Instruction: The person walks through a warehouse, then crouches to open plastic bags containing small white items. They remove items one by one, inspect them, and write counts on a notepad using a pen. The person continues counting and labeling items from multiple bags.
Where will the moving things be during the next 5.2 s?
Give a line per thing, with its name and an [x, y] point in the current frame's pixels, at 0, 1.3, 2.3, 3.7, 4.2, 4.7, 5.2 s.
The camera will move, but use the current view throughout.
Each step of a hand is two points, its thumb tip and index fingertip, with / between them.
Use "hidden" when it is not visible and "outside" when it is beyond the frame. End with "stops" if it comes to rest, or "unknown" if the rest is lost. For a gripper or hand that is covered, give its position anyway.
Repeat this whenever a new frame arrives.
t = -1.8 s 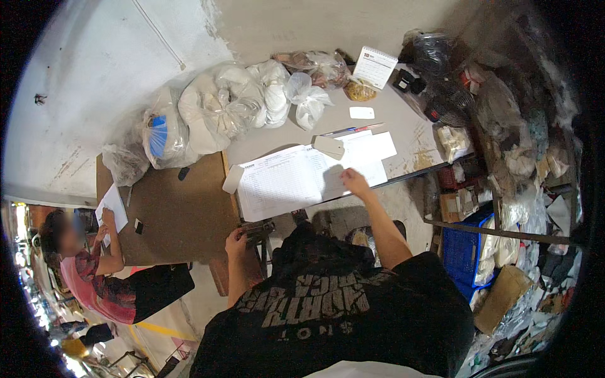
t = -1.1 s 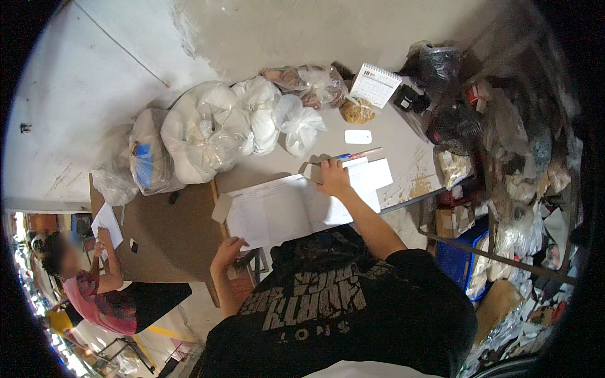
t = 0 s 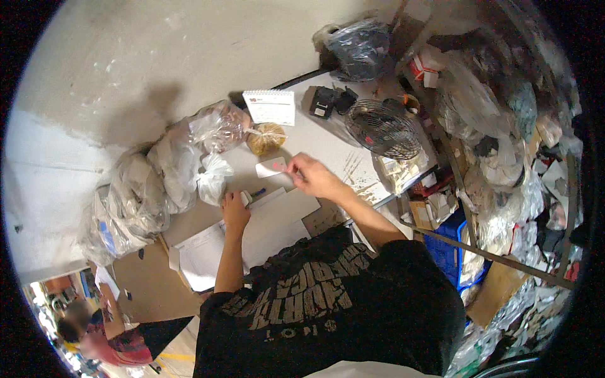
stack of grey card tags: [242, 199] [248, 240] hidden hidden hidden hidden hidden
blue-capped pen: [256, 194] [242, 234] [295, 319] [316, 372] outside outside outside
long white paper strip with notes: [282, 211] [282, 211] hidden outside [234, 371] [204, 361] [162, 361]
left hand: [245, 207]/[239, 192] [251, 242]/[248, 240] [300, 316]/[304, 315] [311, 375]/[312, 371] outside outside outside
right hand: [295, 175]/[293, 167] [297, 176]/[291, 164] [198, 241]/[172, 215] outside/[247, 373] [238, 371]/[240, 357] [204, 357]/[207, 348] [163, 360]/[163, 351]

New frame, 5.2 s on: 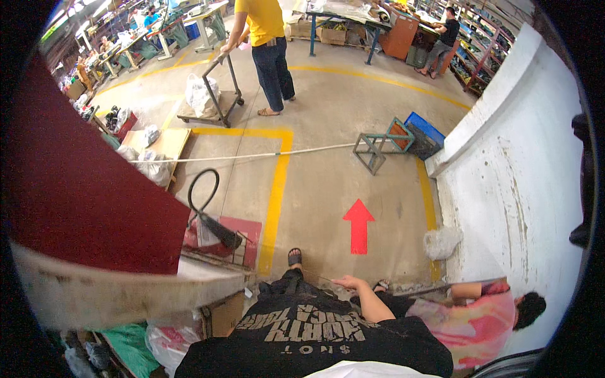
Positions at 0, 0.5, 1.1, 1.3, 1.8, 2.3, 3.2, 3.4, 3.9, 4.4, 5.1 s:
blue-capped pen: [250, 267] [261, 196] [277, 213] [261, 191] [242, 137] [280, 92] [327, 46] [325, 44] [314, 42] [295, 36] [258, 35]
long white paper strip with notes: [329, 280] [350, 209] [331, 130] [317, 127] [303, 111] [315, 103] [359, 63] [358, 61] [356, 49] [302, 25] [274, 21]
left hand: [246, 321]/[244, 325] [264, 199]/[263, 203] [281, 210]/[283, 217] [267, 191]/[269, 197] [246, 138]/[246, 142] [252, 134]/[251, 137] [329, 47]/[327, 49] [326, 44]/[324, 46] [316, 41]/[315, 43] [297, 36]/[297, 37] [260, 35]/[261, 36]
right hand: [329, 283]/[341, 288] [351, 208]/[354, 221] [338, 134]/[346, 140] [310, 127]/[317, 134] [300, 111]/[309, 117] [316, 101]/[325, 114] [355, 61]/[360, 70] [355, 58]/[358, 67] [355, 50]/[360, 55] [304, 22]/[306, 28] [281, 26]/[285, 31]

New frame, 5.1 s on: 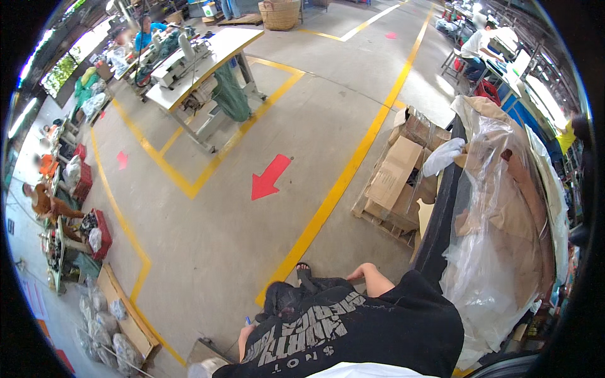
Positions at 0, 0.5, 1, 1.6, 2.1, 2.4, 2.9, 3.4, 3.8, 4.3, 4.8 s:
blue-capped pen: [249, 322] [227, 211] [254, 100] [316, 52] [350, 31] [351, 33] [379, 22] [392, 19] [399, 14] [405, 10] [413, 8]
long white paper strip with notes: [336, 245] [312, 170] [343, 114] [366, 73] [390, 74] [407, 50] [413, 42] [429, 38] [431, 30] [435, 24] [439, 19]
left hand: [256, 323]/[255, 326] [229, 214]/[228, 218] [256, 103]/[255, 106] [295, 68]/[295, 70] [351, 32]/[351, 33] [354, 34]/[354, 36] [378, 22]/[378, 23] [391, 17]/[391, 19] [395, 18]/[393, 18] [406, 10]/[406, 11] [411, 13]/[411, 13]
right hand: [341, 280]/[351, 279] [308, 177]/[319, 184] [335, 147]/[340, 163] [363, 72]/[365, 82] [389, 68]/[390, 79] [408, 48]/[411, 57] [413, 39]/[412, 45] [428, 35]/[430, 41] [429, 27]/[429, 31] [433, 26]/[433, 30] [438, 18]/[439, 22]

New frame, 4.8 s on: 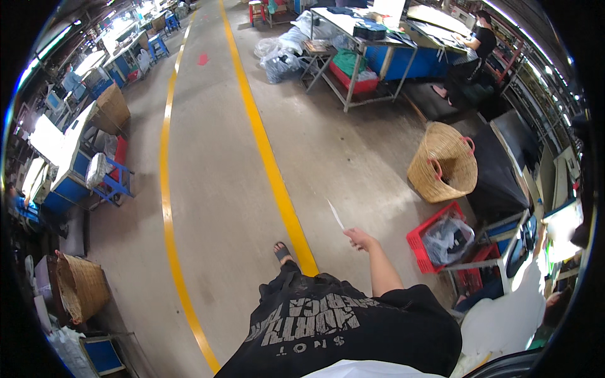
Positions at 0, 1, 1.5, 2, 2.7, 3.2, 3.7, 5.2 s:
stack of grey card tags: hidden hidden hidden [212, 68] hidden hidden hidden [271, 37]
blue-capped pen: [236, 276] [228, 116] [222, 87] [209, 65] [224, 31] [231, 33] [238, 34] [273, 37]
long white paper strip with notes: [337, 217] [284, 97] [281, 81] [267, 48] [231, 31] [235, 38] [238, 36] [277, 32]
left hand: [261, 324]/[263, 326] [233, 116]/[230, 119] [222, 87]/[221, 91] [213, 64]/[213, 66] [228, 30]/[227, 32] [232, 35]/[229, 37] [235, 33]/[236, 34] [275, 33]/[275, 34]
right hand: [343, 233]/[346, 235] [290, 96]/[300, 102] [280, 79]/[285, 87] [268, 48]/[276, 50] [233, 34]/[240, 33] [243, 42]/[244, 43] [233, 32]/[232, 35] [284, 50]/[288, 51]

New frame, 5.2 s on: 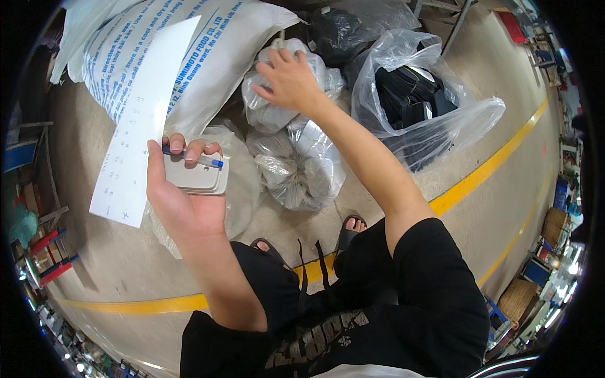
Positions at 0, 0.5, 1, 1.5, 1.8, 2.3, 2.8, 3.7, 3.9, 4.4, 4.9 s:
stack of grey card tags: [197, 174] [194, 163] [207, 159] [193, 176] [193, 175] [190, 183] [194, 185] [198, 189] [190, 177] [181, 182] [175, 191]
blue-capped pen: [196, 158] [192, 148] [205, 144] [191, 161] [190, 158] [189, 165] [191, 167] [195, 171] [187, 162] [178, 167] [172, 175]
long white paper strip with notes: [144, 121] [144, 118] [157, 109] [138, 130] [138, 130] [133, 142] [134, 156] [136, 159] [127, 152] [134, 146] [128, 163]
small clear bag of white pieces with pale label: [281, 87] [331, 96] [355, 91] [324, 112] [307, 126] [298, 226] [292, 231] stops
larger knotted clear bag of white pieces: [299, 164] [299, 164] [299, 164] [299, 164] [299, 164] [299, 164] [303, 153] [303, 152] [305, 159] [294, 110] [291, 109]
left hand: [152, 142]/[167, 143] [156, 133]/[166, 135] [168, 124]/[180, 128] [149, 142]/[161, 144] [151, 140]/[163, 144] [146, 149]/[159, 151] [150, 151]/[161, 158] [154, 156]/[166, 162] [150, 151]/[162, 154] [144, 156]/[153, 158] [138, 165]/[146, 170]
right hand: [258, 87]/[265, 65] [360, 41]/[361, 62] [412, 32]/[415, 61] [380, 28]/[388, 59] [347, 52]/[364, 78] [283, 252]/[290, 243] [308, 171]/[301, 155] [316, 173]/[314, 165] [319, 165]/[319, 156] [314, 73]/[322, 83] [313, 64]/[325, 75]

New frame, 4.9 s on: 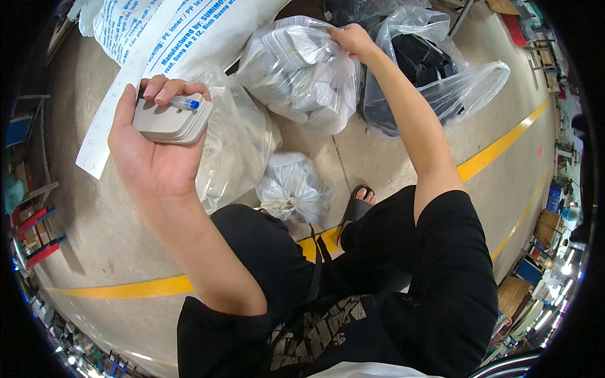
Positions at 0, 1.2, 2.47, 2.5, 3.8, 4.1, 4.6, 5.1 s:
stack of grey card tags: [172, 119] [183, 102] [193, 110] [193, 112] [187, 113] [190, 111] [198, 108] [193, 110]
blue-capped pen: [172, 100] [184, 86] [194, 90] [195, 91] [189, 94] [192, 92] [199, 89] [194, 91]
long white paper strip with notes: [125, 80] [160, 42] [148, 60] [147, 60] [125, 78] [120, 84] [123, 85] [117, 85]
larger knotted clear bag of white pieces: [299, 75] [303, 112] [319, 107] [318, 106] [304, 95] stops
brown cardboard label: hidden hidden hidden hidden hidden [292, 97] [289, 57] [293, 50]
left hand: [135, 87]/[143, 88] [152, 64]/[161, 68] [155, 68]/[166, 72] [154, 69]/[165, 73] [145, 74]/[158, 79] [149, 72]/[161, 75] stops
right hand: [325, 29]/[336, 42] [274, 183]/[272, 158] [275, 170]/[266, 144] [276, 165]/[268, 141] [292, 99]/[285, 99] [308, 82]/[295, 89] [298, 42]/[288, 33] [289, 28]/[283, 28]

